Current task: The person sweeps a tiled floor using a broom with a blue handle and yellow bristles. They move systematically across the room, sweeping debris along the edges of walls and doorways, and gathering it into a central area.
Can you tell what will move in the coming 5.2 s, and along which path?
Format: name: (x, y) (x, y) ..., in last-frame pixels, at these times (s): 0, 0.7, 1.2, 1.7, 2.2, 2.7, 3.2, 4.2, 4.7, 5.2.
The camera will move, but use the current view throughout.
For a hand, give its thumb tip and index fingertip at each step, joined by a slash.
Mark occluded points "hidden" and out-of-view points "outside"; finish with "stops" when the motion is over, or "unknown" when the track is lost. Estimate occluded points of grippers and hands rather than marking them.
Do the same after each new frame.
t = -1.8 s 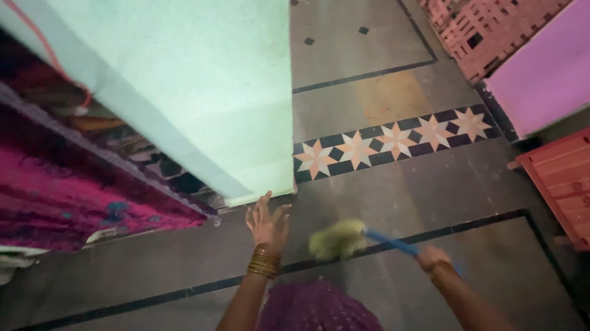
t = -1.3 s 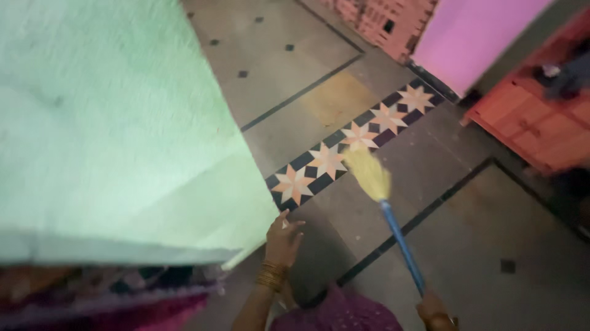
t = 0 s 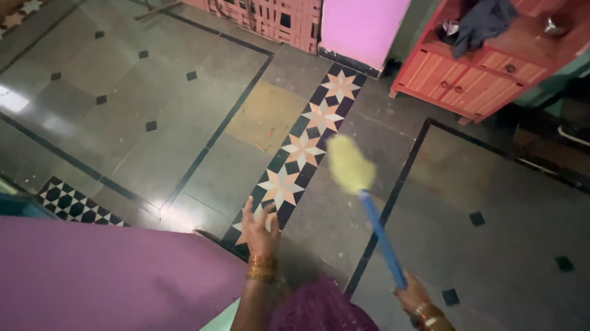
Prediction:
broom with blue handle and yellow bristles: (371, 210) (297, 174) (328, 162) (376, 179) (289, 124) (359, 164) (305, 121) (369, 115) (326, 84) (382, 72)
left hand: (275, 215)/(272, 204) (267, 137)/(265, 123) (252, 123)/(251, 112) (253, 123)/(251, 115) (258, 113)/(256, 105) (259, 121)/(257, 114) (273, 113)/(272, 107) (302, 68)/(300, 65) (299, 48)/(296, 38) (297, 46)/(292, 35)
right hand: (394, 287)/(399, 272) (299, 207)/(305, 205) (354, 231)/(363, 212) (365, 196)/(366, 202) (321, 168)/(320, 161) (357, 197)/(359, 197) (337, 163)/(336, 152) (362, 136)/(361, 139) (367, 122)/(366, 113) (378, 89)/(381, 92)

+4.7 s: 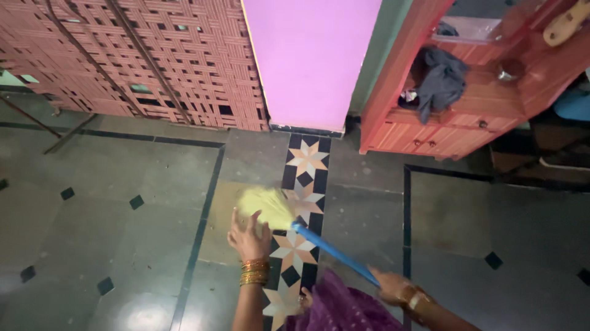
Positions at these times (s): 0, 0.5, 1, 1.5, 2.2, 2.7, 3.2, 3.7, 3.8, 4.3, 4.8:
broom with blue handle and yellow bristles: (307, 234) (369, 200) (314, 186) (360, 161) (343, 161) (319, 173) (353, 156) (324, 126) (307, 126) (311, 120) (335, 138)
left hand: (266, 224)/(258, 212) (261, 219)/(249, 206) (273, 196)/(262, 185) (282, 183)/(268, 170) (269, 186)/(257, 177) (273, 173)/(263, 165) (276, 159)/(267, 150) (258, 142)/(250, 133) (251, 143)/(243, 133) (241, 144)/(232, 135) (249, 142)/(241, 133)
right hand: (382, 288)/(370, 264) (374, 228)/(376, 226) (372, 221)/(367, 209) (366, 192)/(367, 191) (401, 195)/(392, 177) (349, 198)/(347, 193) (393, 193)/(395, 181) (337, 162)/(339, 156) (328, 160)/(328, 150) (348, 157)/(344, 136) (370, 165)/(372, 155)

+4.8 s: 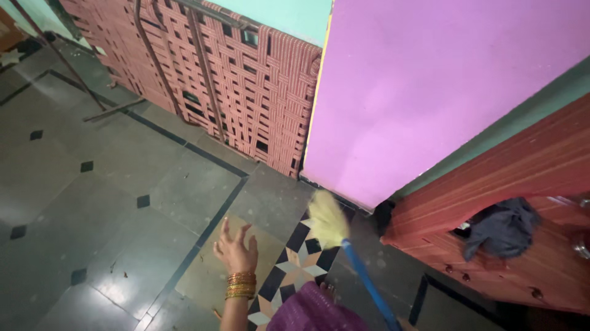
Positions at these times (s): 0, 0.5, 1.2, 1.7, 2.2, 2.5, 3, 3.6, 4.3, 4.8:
broom with blue handle and yellow bristles: (352, 255) (336, 245) (330, 247) (279, 261) (399, 293) outside (357, 286) (328, 293) outside (281, 257)
left hand: (253, 238)/(249, 226) (248, 249)/(244, 237) (233, 274)/(226, 265) (242, 313)/(228, 302) outside outside outside outside outside outside
right hand: (380, 311)/(387, 297) (332, 284)/(332, 286) (351, 307)/(351, 273) (332, 295)/(324, 281) (412, 330)/(417, 323) outside (413, 324)/(405, 309) (385, 292)/(372, 280) (420, 276)/(409, 294) (333, 227)/(317, 239)

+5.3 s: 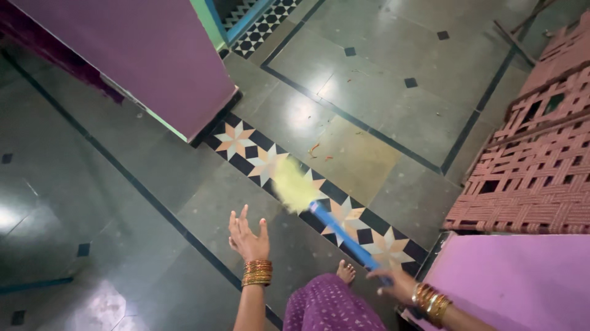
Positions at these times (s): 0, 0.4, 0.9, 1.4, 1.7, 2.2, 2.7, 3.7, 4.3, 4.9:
broom with blue handle and yellow bristles: (324, 216) (323, 264) (362, 172) (272, 256) (298, 251) (349, 157) (258, 228) (268, 190) (245, 193) (230, 182)
left hand: (263, 221)/(245, 206) (253, 234)/(232, 221) (250, 231)/(241, 220) (246, 223)/(241, 215) (236, 232)/(231, 223) (249, 210)/(244, 202) (221, 211)/(214, 202) (187, 224)/(177, 217) (170, 224)/(159, 217) (176, 199)/(165, 193)
right hand: (377, 293)/(366, 276) (381, 296)/(368, 291) (369, 237)/(363, 232) (335, 298)/(321, 295) (340, 282)/(332, 279) (353, 219)/(349, 213) (311, 272)/(299, 267) (286, 239)/(278, 229) (278, 224)/(269, 217) (264, 224)/(253, 216)

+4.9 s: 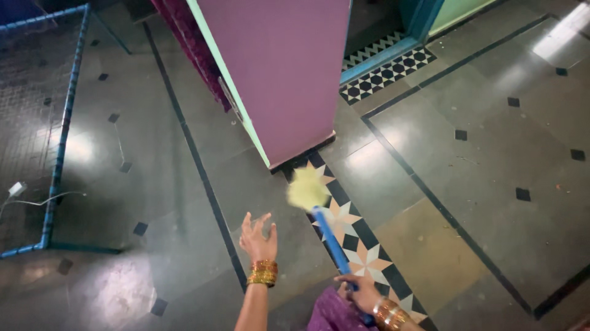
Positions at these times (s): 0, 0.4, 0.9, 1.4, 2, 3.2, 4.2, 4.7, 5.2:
broom with blue handle and yellow bristles: (325, 228) (299, 234) (360, 202) (285, 214) (367, 169) (356, 181) (372, 146) (343, 168) (280, 166)
left hand: (274, 226)/(267, 216) (276, 208)/(267, 194) (263, 179)/(258, 168) (264, 108)/(268, 94) outside outside outside unknown
right hand: (346, 294)/(336, 278) (332, 275)/(321, 268) (353, 263)/(351, 262) (336, 259)/(324, 257) (360, 216)/(357, 209) (369, 234)/(360, 227) (384, 191)/(378, 181) (390, 212)/(376, 203) (306, 205)/(297, 198)

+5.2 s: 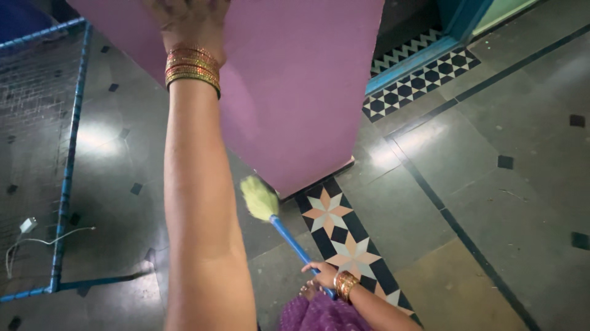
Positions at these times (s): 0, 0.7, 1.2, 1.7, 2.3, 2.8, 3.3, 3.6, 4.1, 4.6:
broom with blue handle and yellow bristles: (282, 230) (393, 219) (324, 282) (393, 233) (362, 241) (424, 207) (434, 144) (393, 117) (425, 107) (392, 82)
left hand: (204, 43)/outside (186, 44)/outside (175, 40)/outside (162, 37)/outside (228, 77)/outside (318, 116)/(312, 58) (409, 100)/(398, 72) (405, 55)/(388, 33) (395, 38)/(382, 19) (389, 34)/(381, 15)
right hand: (314, 281)/(303, 271) (386, 278)/(382, 257) outside/(375, 316) (416, 295)/(403, 281) (439, 305)/(416, 291) (439, 261)/(430, 246) (469, 199)/(467, 176) (457, 144)/(435, 128) (516, 88)/(482, 94) (445, 79)/(429, 79)

